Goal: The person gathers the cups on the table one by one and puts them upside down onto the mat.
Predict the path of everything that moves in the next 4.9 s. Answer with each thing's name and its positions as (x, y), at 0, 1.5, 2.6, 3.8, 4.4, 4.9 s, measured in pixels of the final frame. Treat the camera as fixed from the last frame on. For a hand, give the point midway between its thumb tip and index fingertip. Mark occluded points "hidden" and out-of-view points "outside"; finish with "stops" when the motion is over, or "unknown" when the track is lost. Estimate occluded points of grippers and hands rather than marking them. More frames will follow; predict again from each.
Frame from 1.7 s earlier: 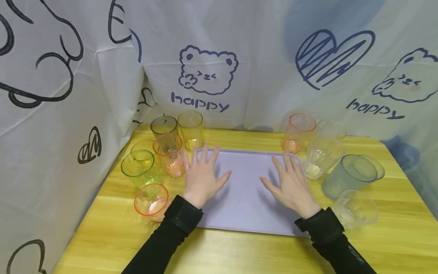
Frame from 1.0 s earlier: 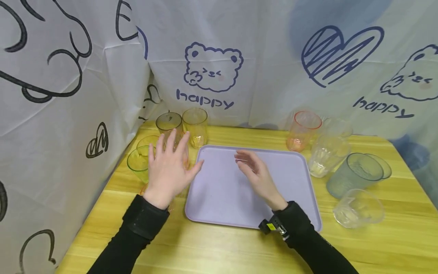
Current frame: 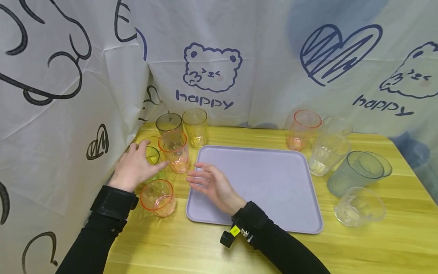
tall green transparent cup: (151, 165) (184, 139) (248, 154) (258, 157) (257, 161) (253, 160)
left hand: (160, 151) (181, 126) (233, 141) (252, 157) (252, 160) (248, 159)
right hand: (198, 164) (232, 157) (265, 147) (266, 150) (255, 156) (253, 156)

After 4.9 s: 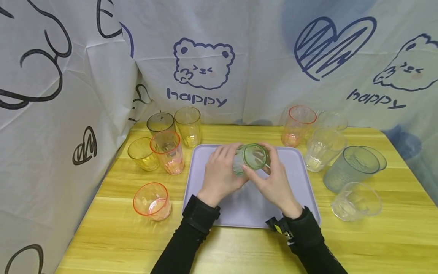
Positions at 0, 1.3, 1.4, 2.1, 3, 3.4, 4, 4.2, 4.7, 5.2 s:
tall green transparent cup: (249, 160) (205, 143) stops
left hand: (244, 158) (206, 140) (205, 142) (202, 146) (203, 138) (180, 136) (170, 138) (169, 139) (171, 142) (173, 142)
right hand: (248, 155) (250, 149) (250, 150) (249, 152) (248, 155) (234, 155) (222, 157) (222, 157) (224, 158) (227, 159)

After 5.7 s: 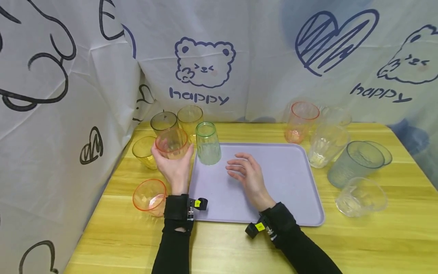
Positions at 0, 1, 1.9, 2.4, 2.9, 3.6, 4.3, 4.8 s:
tall pink transparent cup: (174, 149) (226, 146) (243, 151) (247, 152) (251, 151) (259, 154) (259, 162) (258, 164)
left hand: (178, 141) (228, 138) (241, 141) (239, 139) (239, 140) (251, 152) (254, 162) (251, 161)
right hand: (236, 157) (250, 152) (243, 163) (246, 161) (253, 162) (264, 159) (267, 162) (266, 164)

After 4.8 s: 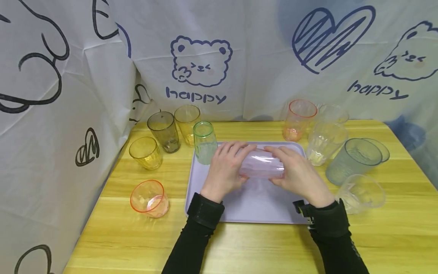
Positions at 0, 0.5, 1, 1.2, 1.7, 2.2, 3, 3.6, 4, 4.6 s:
tall pink transparent cup: (257, 164) (261, 159) (268, 152) (269, 152) (270, 153) (260, 154) (242, 145) (235, 142) (231, 142) (231, 143)
left hand: (249, 160) (249, 158) (254, 158) (258, 160) (260, 160) (247, 157) (211, 131) stops
right hand: (264, 163) (267, 157) (272, 145) (271, 142) (272, 138) (263, 139) (241, 130) (231, 130) (226, 132) (232, 141)

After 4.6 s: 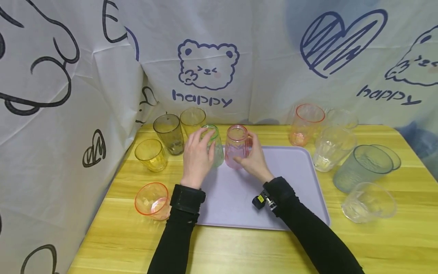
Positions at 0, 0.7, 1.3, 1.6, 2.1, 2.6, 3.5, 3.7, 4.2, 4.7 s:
left hand: (214, 136) (214, 136) (218, 135) (223, 139) (232, 144) (222, 138) (175, 137) (172, 135) (171, 130) (172, 127)
right hand: (237, 144) (237, 145) (242, 144) (248, 146) (260, 148) (265, 149) (225, 161) (222, 162) (220, 162) (218, 164)

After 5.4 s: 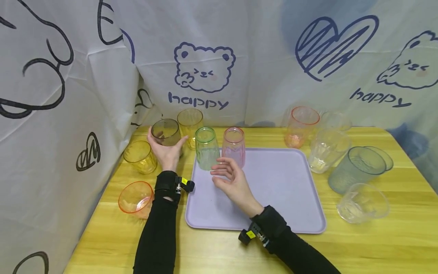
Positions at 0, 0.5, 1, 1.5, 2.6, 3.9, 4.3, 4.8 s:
tall smoky gray transparent cup: (168, 137) (169, 139) (174, 139) (204, 142) (237, 158) (256, 160) (260, 167) (260, 171)
left hand: (171, 131) (173, 132) (179, 130) (207, 131) (234, 145) (244, 154) (254, 166) (256, 171)
right hand: (214, 168) (216, 169) (223, 167) (235, 165) (244, 157) (260, 158) (260, 165) (260, 168)

